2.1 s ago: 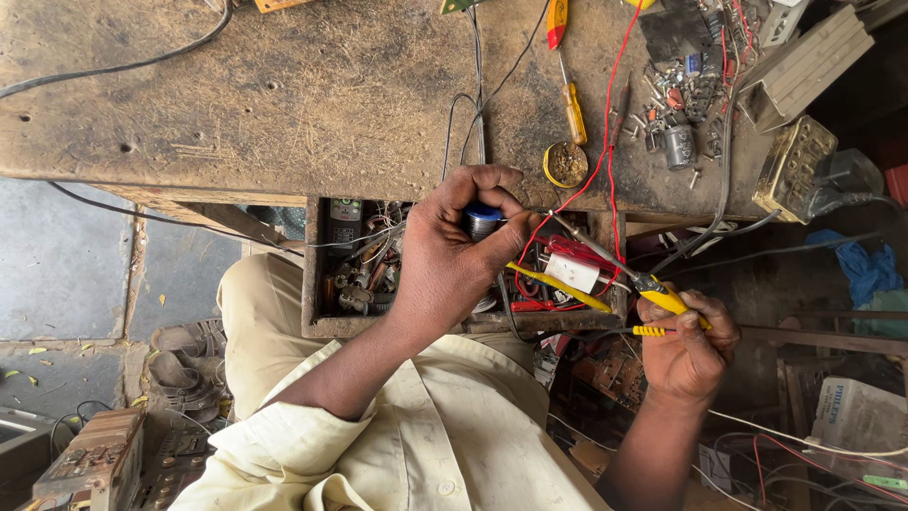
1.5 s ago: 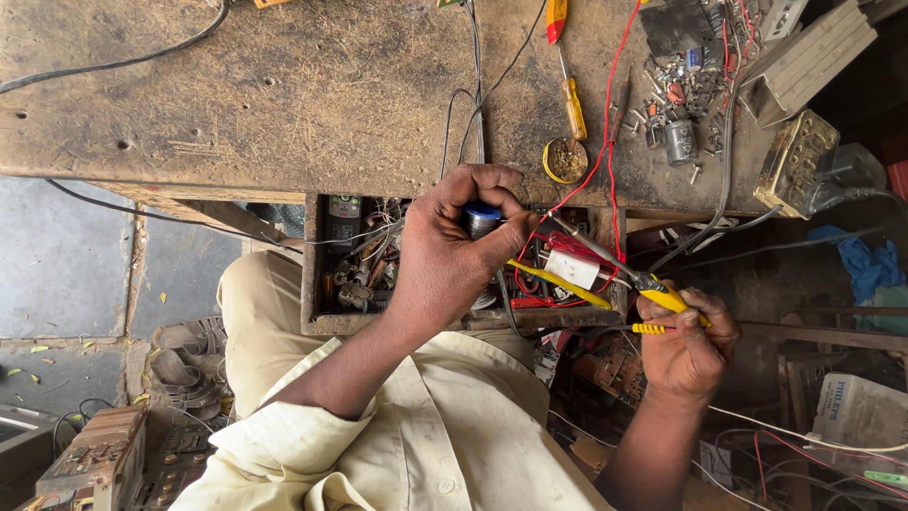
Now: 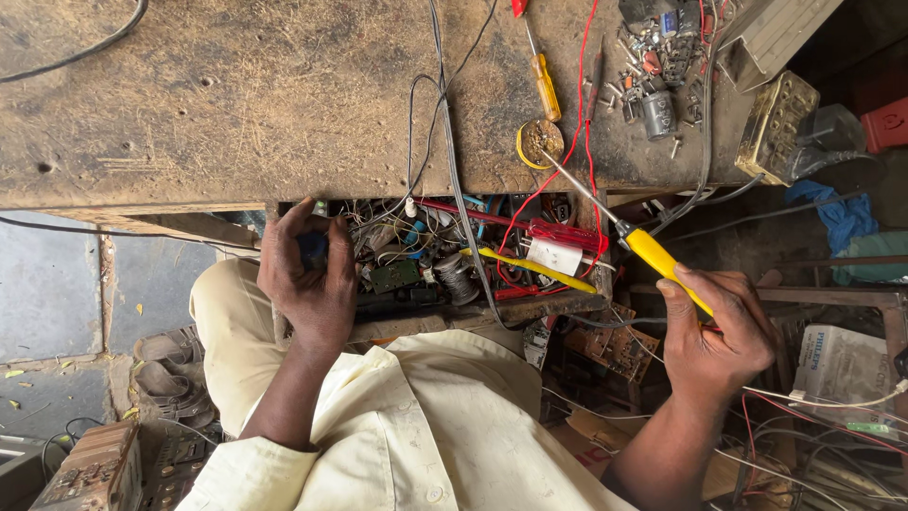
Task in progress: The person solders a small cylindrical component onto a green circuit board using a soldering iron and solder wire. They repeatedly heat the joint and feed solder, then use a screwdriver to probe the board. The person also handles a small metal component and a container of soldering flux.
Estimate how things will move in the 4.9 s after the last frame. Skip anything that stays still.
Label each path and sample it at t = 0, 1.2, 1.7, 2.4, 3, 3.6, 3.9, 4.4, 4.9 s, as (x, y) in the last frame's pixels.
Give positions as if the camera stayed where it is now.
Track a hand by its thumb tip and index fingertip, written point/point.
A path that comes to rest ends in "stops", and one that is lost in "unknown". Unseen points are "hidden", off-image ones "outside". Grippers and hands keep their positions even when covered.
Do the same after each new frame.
yellow-handled soldering iron: (638, 243) (634, 249) (660, 269) (612, 279) (608, 284) (609, 283) (609, 284) (701, 245) (737, 148)
blue spool of solder wire: (312, 248) (310, 255) (328, 253) (423, 255) (425, 255) (424, 255) (423, 255) (300, 174) (255, 130)
left hand: (337, 219)/(311, 200) (335, 228)/(309, 207) (360, 228)/(337, 206) (472, 241)/(447, 203) (474, 244)/(449, 206) (472, 243)/(449, 205) (472, 245)/(451, 204) (332, 157)/(313, 138) (283, 94)/(260, 79)
right hand: (663, 276)/(682, 272) (663, 282)/(679, 281) (702, 303)/(693, 289) (659, 301)/(648, 288) (654, 305)/(644, 292) (653, 305)/(647, 294) (652, 306)/(647, 295) (727, 288)/(731, 275) (735, 180)/(750, 166)

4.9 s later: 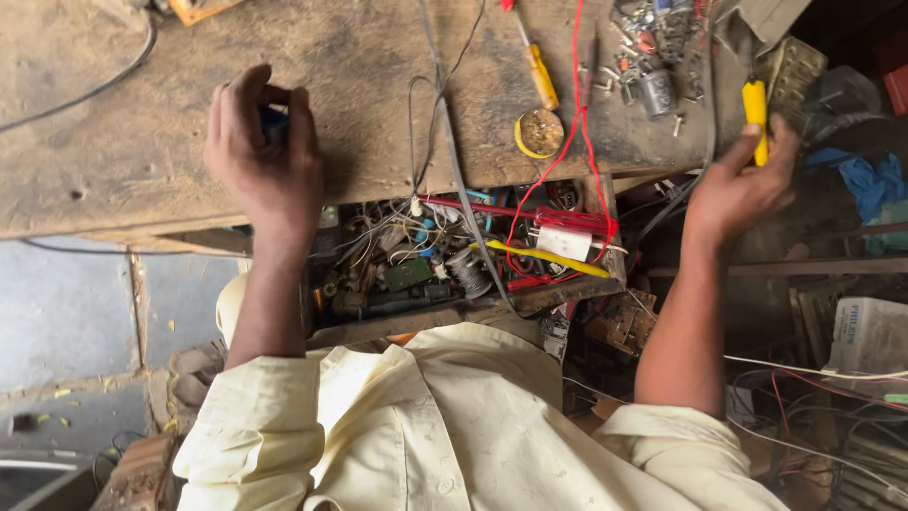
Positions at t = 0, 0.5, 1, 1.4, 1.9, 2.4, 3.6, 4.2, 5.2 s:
blue spool of solder wire: (272, 125) (294, 124) (252, 64) (264, 45) hidden hidden hidden hidden hidden
amber-handled screwdriver: (536, 64) (536, 64) (537, 55) outside outside outside outside outside outside
left hand: (295, 88)/(273, 74) (312, 102)/(289, 74) (270, 36)/(250, 11) (271, 21)/outside (277, 32)/(270, 15) (280, 37)/outside (276, 29)/outside (277, 34)/outside (306, 62)/(269, 3)
right hand: (754, 128)/(768, 111) (608, 105)/(624, 98) (529, 84)/(554, 78) outside outside outside outside outside outside

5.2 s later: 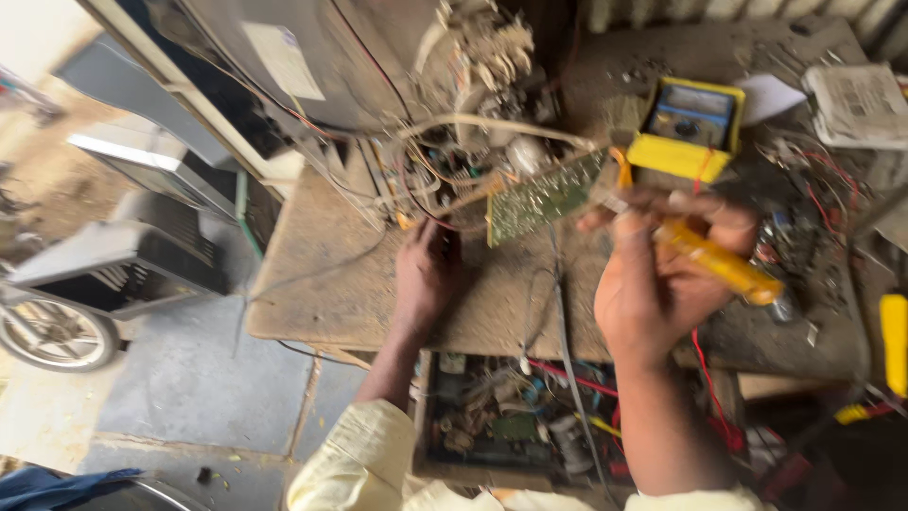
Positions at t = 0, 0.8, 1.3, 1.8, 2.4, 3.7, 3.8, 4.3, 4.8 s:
amber-handled screwdriver: (698, 248) (736, 330) (723, 341) (720, 344) (760, 342) (640, 223) stops
left hand: (466, 256)/(451, 222) (453, 234)/(452, 220) (451, 237)/(453, 222) (451, 238)/(454, 221) (458, 244)/(455, 227) (455, 237)/(452, 225) stops
right hand: (634, 211)/(680, 207) (691, 325)/(735, 305) (686, 334)/(722, 324) (681, 336)/(717, 326) (703, 332)/(745, 325) (605, 227)/(655, 212) stops

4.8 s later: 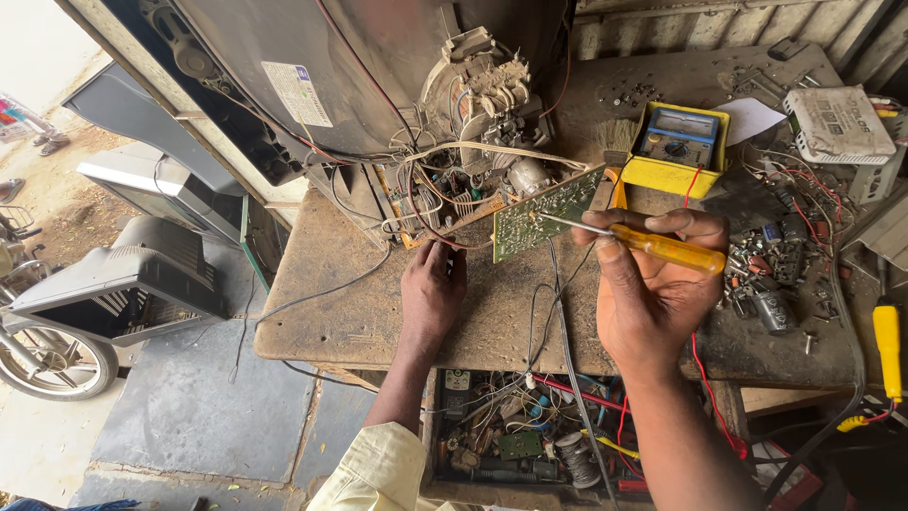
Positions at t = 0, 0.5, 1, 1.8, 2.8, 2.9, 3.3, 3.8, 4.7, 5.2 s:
amber-handled screwdriver: (641, 241) (627, 255) (634, 266) (626, 233) (632, 247) (633, 248) (630, 248) (651, 254) (621, 243) (623, 249)
right hand: (607, 242)/(655, 229) (592, 251)/(641, 240) (598, 258)/(654, 250) (608, 238)/(628, 219) (610, 252)/(640, 239) (611, 252)/(640, 239) (606, 252)/(636, 239) (632, 258)/(661, 241) (610, 251)/(635, 227) (609, 256)/(638, 230)

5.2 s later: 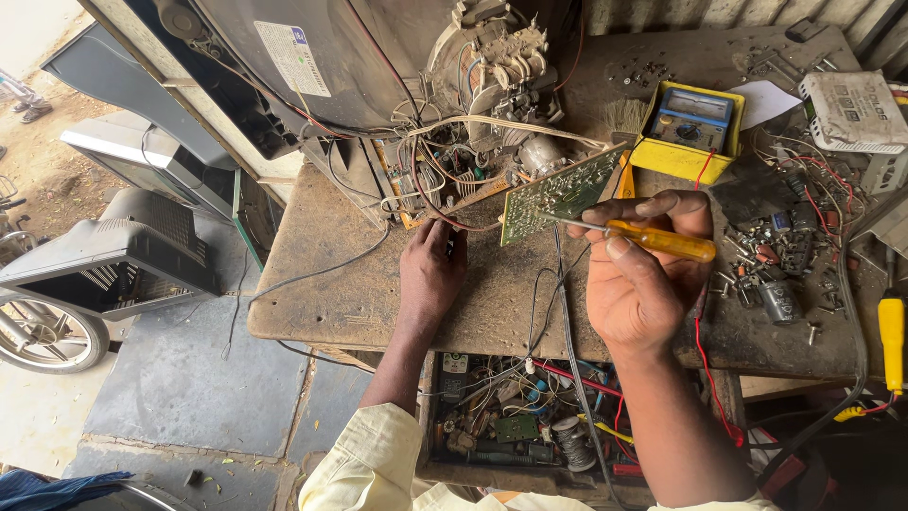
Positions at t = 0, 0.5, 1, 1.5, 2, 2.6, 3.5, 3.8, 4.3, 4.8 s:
amber-handled screwdriver: (636, 234) (653, 236) (653, 225) (643, 227) (655, 225) (698, 191) (670, 193) (679, 196) (675, 193) (703, 187)
right hand: (620, 242)/(653, 215) (644, 236)/(672, 215) (645, 231)/(666, 214) (631, 229)/(656, 216) (653, 229)/(670, 215) (692, 203)/(743, 173) (659, 201)/(711, 179) (668, 199)/(721, 180) (673, 197)/(721, 180) (703, 190)/(757, 159)

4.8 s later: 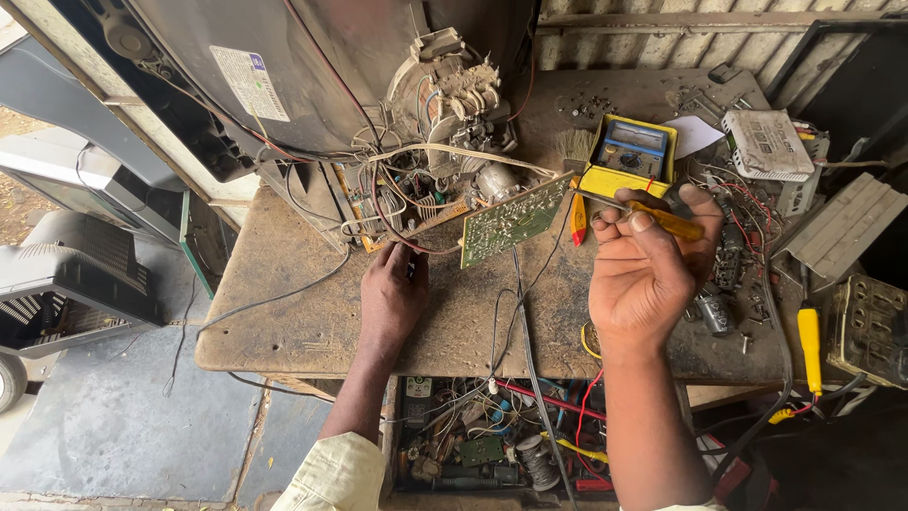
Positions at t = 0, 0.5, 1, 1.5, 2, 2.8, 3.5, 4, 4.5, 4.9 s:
amber-handled screwdriver: (644, 214) (640, 213) (636, 207) (641, 216) (644, 217) (636, 224) (629, 223) (630, 224) (628, 223) (635, 227)
right hand: (644, 217)/(688, 189) (636, 217)/(683, 186) (633, 213)/(674, 185) (631, 221)/(679, 200) (635, 221)/(686, 200) (629, 222)/(677, 200) (623, 215)/(668, 200) (627, 216)/(669, 203) (621, 221)/(664, 209) (626, 227)/(678, 211)

